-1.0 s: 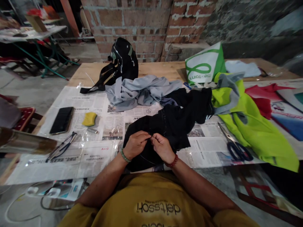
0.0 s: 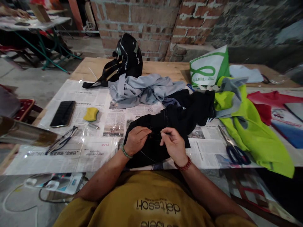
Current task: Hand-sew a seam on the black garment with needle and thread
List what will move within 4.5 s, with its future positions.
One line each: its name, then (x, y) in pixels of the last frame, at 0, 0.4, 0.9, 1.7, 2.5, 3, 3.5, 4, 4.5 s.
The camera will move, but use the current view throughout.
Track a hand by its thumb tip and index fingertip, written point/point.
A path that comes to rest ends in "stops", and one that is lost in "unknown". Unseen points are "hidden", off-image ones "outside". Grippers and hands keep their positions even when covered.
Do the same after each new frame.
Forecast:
sewing needle with thread: (151, 131) (154, 131) (158, 131) (154, 132) (155, 130) (168, 114) (172, 100) (148, 127) (148, 127)
left hand: (147, 134)/(152, 132) (148, 135)/(154, 134) (149, 137)/(154, 137) (149, 134)/(152, 134) (150, 135)/(151, 135) (149, 132)/(149, 131) (146, 128)/(140, 135) (145, 128)/(143, 130) (145, 128)/(143, 129)
right hand: (161, 133)/(161, 131) (158, 134)/(154, 126) (160, 132)/(157, 129) (156, 128)/(157, 130) (158, 123)/(160, 126) (172, 109)/(170, 110) (176, 93)/(174, 94) (152, 127)/(147, 128) (151, 130)/(146, 131)

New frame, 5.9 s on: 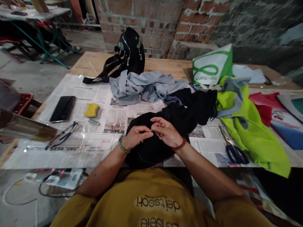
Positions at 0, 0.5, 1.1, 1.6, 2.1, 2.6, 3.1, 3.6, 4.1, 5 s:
black garment: (171, 119) (170, 120) (170, 121) (172, 120) (171, 120) (173, 121) (179, 121) (179, 121) (177, 122) (165, 134)
sewing needle with thread: (151, 129) (153, 130) (150, 135) (153, 132) (150, 131) (152, 131) (155, 131) (154, 131) (158, 131) (165, 112)
left hand: (152, 134)/(152, 135) (153, 135)/(153, 136) (151, 130)/(150, 133) (149, 126)/(146, 129) (151, 128)/(150, 132) (154, 130)/(153, 132) (154, 131)/(151, 131) (154, 132)/(152, 130) (155, 132)/(152, 131) (146, 123)/(143, 121)
right hand: (153, 127)/(151, 122) (153, 126)/(154, 130) (151, 129)/(152, 134) (155, 137)/(155, 131) (151, 134)/(149, 132) (154, 136)/(150, 134) (157, 132)/(153, 133) (156, 133)/(153, 132) (160, 132)/(158, 132) (164, 110)/(165, 112)

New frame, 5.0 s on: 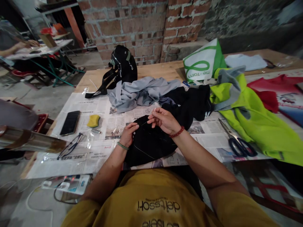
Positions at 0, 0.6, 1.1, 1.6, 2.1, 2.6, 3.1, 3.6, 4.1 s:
black garment: (159, 134) (159, 134) (159, 132) (163, 132) (161, 128) (165, 124) (167, 125) (159, 124) (164, 123)
sewing needle with thread: (152, 113) (154, 116) (153, 106) (158, 107) (167, 115) (176, 136) (173, 134) (170, 110) (176, 147)
left hand: (139, 126)/(137, 124) (137, 125)/(134, 124) (141, 129)/(142, 124) (147, 134)/(147, 133) (156, 154)/(163, 153) (147, 160)/(154, 150) (145, 139)/(146, 135) (134, 104)/(135, 102) (146, 160)/(148, 160)
right hand: (152, 112)/(153, 114) (154, 115)/(156, 117) (157, 104)/(158, 105) (162, 104)/(163, 104) (170, 110)/(170, 112) (178, 137)/(176, 139) (174, 137)/(173, 139) (175, 110)/(172, 111) (179, 145)/(177, 147)

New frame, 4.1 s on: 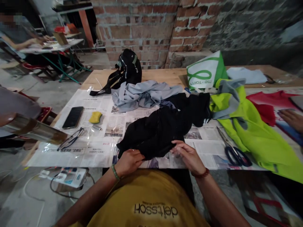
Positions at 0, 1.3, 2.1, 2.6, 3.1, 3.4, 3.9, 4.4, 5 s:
sewing needle with thread: (173, 149) hidden (159, 129) (164, 131) (164, 130) (174, 126) (159, 131) (168, 132) (167, 136)
left hand: (143, 159)/(145, 159) (164, 157)/(165, 154) (127, 156)/(132, 152) (158, 154)/(156, 147) (148, 144)/(151, 143) (153, 131)/(154, 133) (143, 130)/(147, 129) (111, 134)/(118, 135) (162, 136)/(164, 133)

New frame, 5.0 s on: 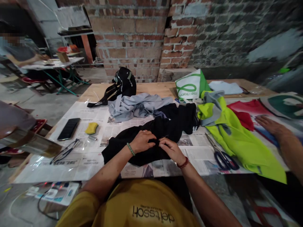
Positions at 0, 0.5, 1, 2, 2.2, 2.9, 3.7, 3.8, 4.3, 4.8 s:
sewing needle with thread: (159, 143) (170, 136) (154, 148) (151, 146) (151, 146) (152, 146) (151, 143) stops
left hand: (155, 144)/(157, 141) (150, 143)/(151, 143) (150, 142)/(151, 142) (149, 145)/(150, 145) (150, 145)/(151, 146) (150, 147)/(152, 149) (148, 146)/(152, 146) stops
right hand: (160, 144)/(160, 147) (172, 136)/(168, 135) (155, 150)/(153, 151) (152, 149)/(150, 151) (152, 149)/(150, 151) (153, 147)/(153, 147) (152, 142)/(151, 144) (152, 142)/(151, 143) (154, 142)/(152, 143) (152, 139)/(153, 140)

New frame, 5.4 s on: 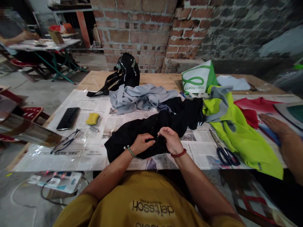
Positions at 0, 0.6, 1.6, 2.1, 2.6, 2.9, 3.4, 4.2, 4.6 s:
black garment: (159, 123) (159, 124) (157, 129) (158, 128) (158, 129) (158, 129) (156, 124) stops
sewing needle with thread: (158, 134) (158, 136) (174, 110) (194, 93) (204, 79) (202, 80) (158, 132) (157, 136) (156, 137)
right hand: (160, 130)/(161, 131) (159, 133)/(159, 134) (180, 103)/(181, 104) (200, 84)/(199, 83) (213, 71)/(212, 70) (210, 71)/(209, 71) (162, 133)/(156, 133) (162, 138)/(155, 139) (163, 138)/(155, 138)

